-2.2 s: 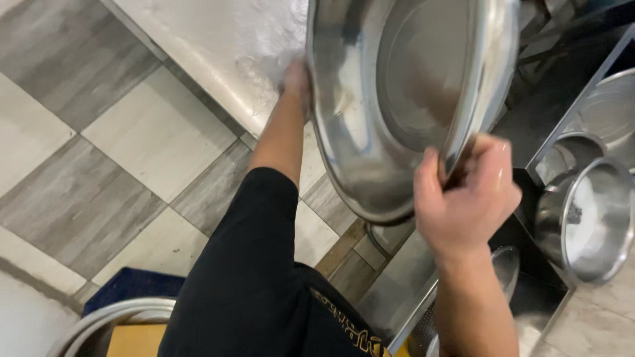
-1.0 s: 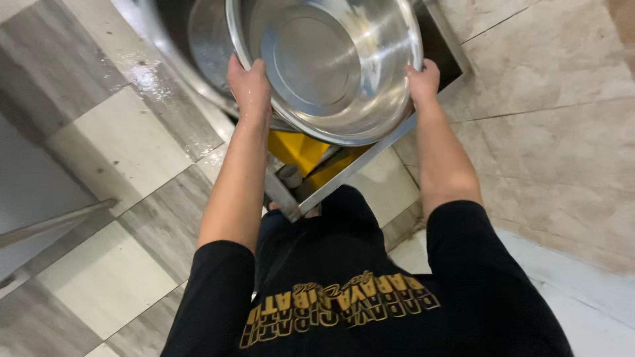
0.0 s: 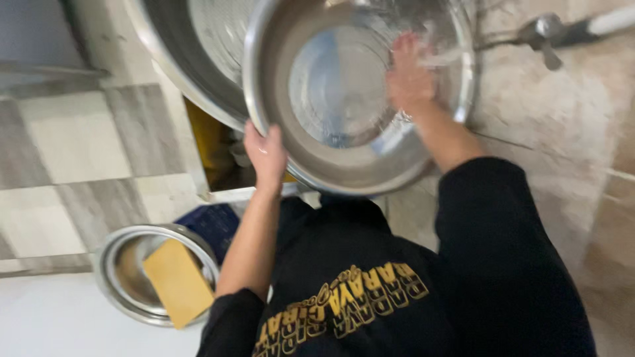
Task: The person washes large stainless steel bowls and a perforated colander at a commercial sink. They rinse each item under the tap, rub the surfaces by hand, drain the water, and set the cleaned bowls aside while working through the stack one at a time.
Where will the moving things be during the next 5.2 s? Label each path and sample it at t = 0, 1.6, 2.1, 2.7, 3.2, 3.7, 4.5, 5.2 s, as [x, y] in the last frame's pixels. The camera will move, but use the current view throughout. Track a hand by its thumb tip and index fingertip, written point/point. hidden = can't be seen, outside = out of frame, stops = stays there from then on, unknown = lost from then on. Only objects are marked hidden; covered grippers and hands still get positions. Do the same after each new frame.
large stainless steel bowl: [355, 81] [351, 82] [355, 81] [351, 86] [320, 76] [314, 31] [359, 122] [424, 132]
left hand: [273, 127]/[267, 117] [289, 142]/[274, 129] [280, 131]/[269, 118] [272, 119]/[263, 103] [281, 112]/[265, 109] [311, 137]/[292, 122] [267, 96]/[275, 91] [352, 57]/[337, 51]
right hand: [378, 89]/[377, 44] [348, 59]/[350, 31] [348, 170]/[355, 142] [435, 115]/[461, 95] [399, 104]/[405, 101] outside [446, 174]/[451, 175] [428, 218]/[452, 215]

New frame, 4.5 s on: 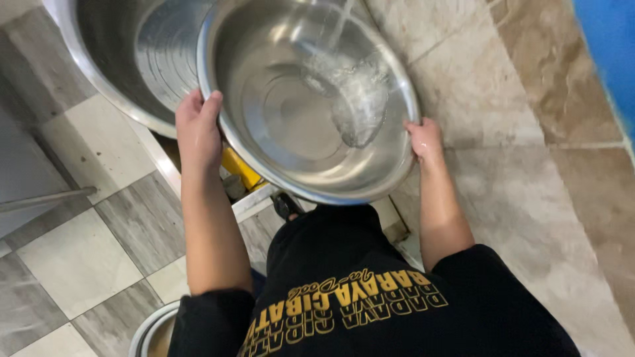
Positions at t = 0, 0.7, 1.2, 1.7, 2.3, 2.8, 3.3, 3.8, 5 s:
large stainless steel bowl: [308, 99] [362, 85] [288, 44] [294, 37] [253, 56] [261, 30] [287, 48] [301, 71] [290, 33]
left hand: [218, 90]/[223, 87] [282, 63]/[271, 68] [195, 32]/[188, 23] [248, 52]/[235, 44] [298, 69]/[293, 72] [328, 82]/[313, 54] [370, 33]/[375, 2] [223, 35]/[218, 41] [215, 73]/[230, 77]
right hand: [406, 120]/[411, 122] [398, 142]/[415, 128] [365, 93]/[375, 79] outside [298, 2]/outside [333, 56]/[321, 38] [358, 93]/[344, 85] [383, 90]/[375, 77] [366, 35]/[359, 40]

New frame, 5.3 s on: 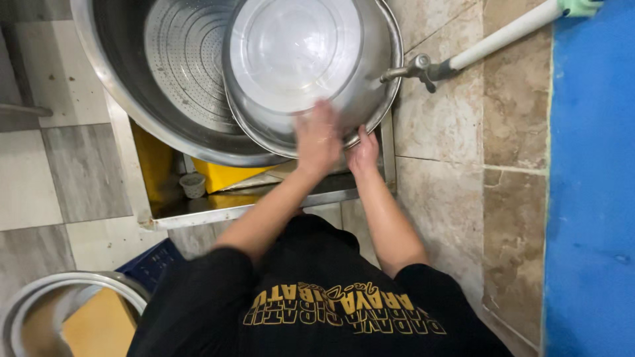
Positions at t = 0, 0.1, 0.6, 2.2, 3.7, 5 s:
large stainless steel bowl: [308, 61] [304, 59] [314, 55] hidden [12, 297] hidden
tan-yellow cutting board: [99, 325] [99, 325] [99, 325] [99, 325] outside [90, 346]
left hand: [336, 127]/[329, 100] [370, 133]/[387, 104] [275, 45]/[250, 21] unknown
right hand: [364, 114]/[359, 101] [365, 112]/[353, 99] [376, 98]/[353, 92] [115, 217]/[108, 205] [2, 277]/outside [190, 233]/[187, 234]

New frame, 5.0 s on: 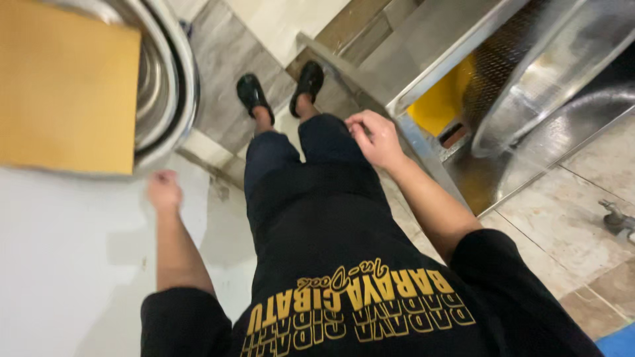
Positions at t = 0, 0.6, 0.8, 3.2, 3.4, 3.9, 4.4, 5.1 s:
left hand: [166, 163]/[167, 166] [212, 83]/[205, 82] [207, 53]/[201, 57] [109, 99]/[117, 119] [104, 94]/[112, 114] [112, 60]/[111, 76] [168, 42]/[159, 52] [250, 144]/[242, 137]
right hand: [355, 128]/[351, 125] [367, 8]/outside outside outside outside outside [259, 59]/[263, 57] [327, 169]/[325, 160]

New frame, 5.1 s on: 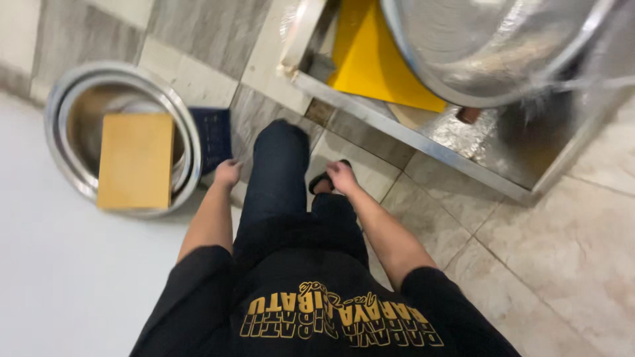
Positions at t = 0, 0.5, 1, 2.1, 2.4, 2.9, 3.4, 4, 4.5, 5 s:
large perforated steel colander: [496, 30] [496, 30] [496, 30] outside outside outside [458, 0] [526, 18] outside outside
left hand: [250, 156]/[248, 155] [249, 148]/[258, 154] [313, 169]/[315, 166] outside outside outside unknown
right hand: [318, 161]/[319, 155] [303, 166]/[300, 167] [598, 144]/[598, 132] [543, 92]/[533, 96] [522, 74]/[516, 89] [550, 136]/[547, 134] [495, 168]/[482, 167] [498, 207]/[527, 193] [430, 160]/[467, 116] [547, 70]/[578, 54]

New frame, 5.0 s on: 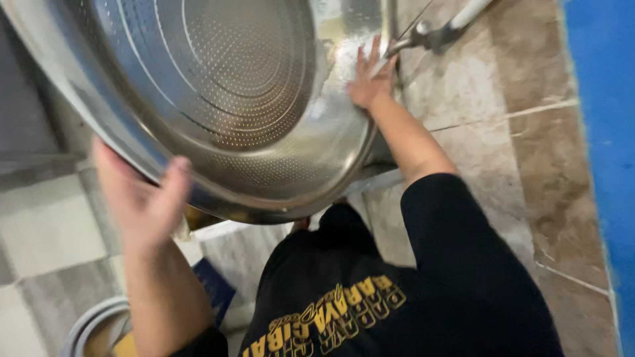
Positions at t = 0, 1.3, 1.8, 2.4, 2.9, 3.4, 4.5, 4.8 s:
large perforated steel colander: [223, 74] [237, 122] [246, 136] [262, 85] [272, 77] [269, 84] [267, 81] [263, 81]
left hand: [178, 159]/[125, 120] [199, 198]/[158, 186] unknown
right hand: [345, 94]/[353, 70] [351, 148]/[362, 125] [284, 258]/[266, 205] [353, 10]/[364, 14] [376, 104]/[374, 105] [353, 150]/[354, 148] [384, 33]/[349, 26] [403, 31]/[356, 32]

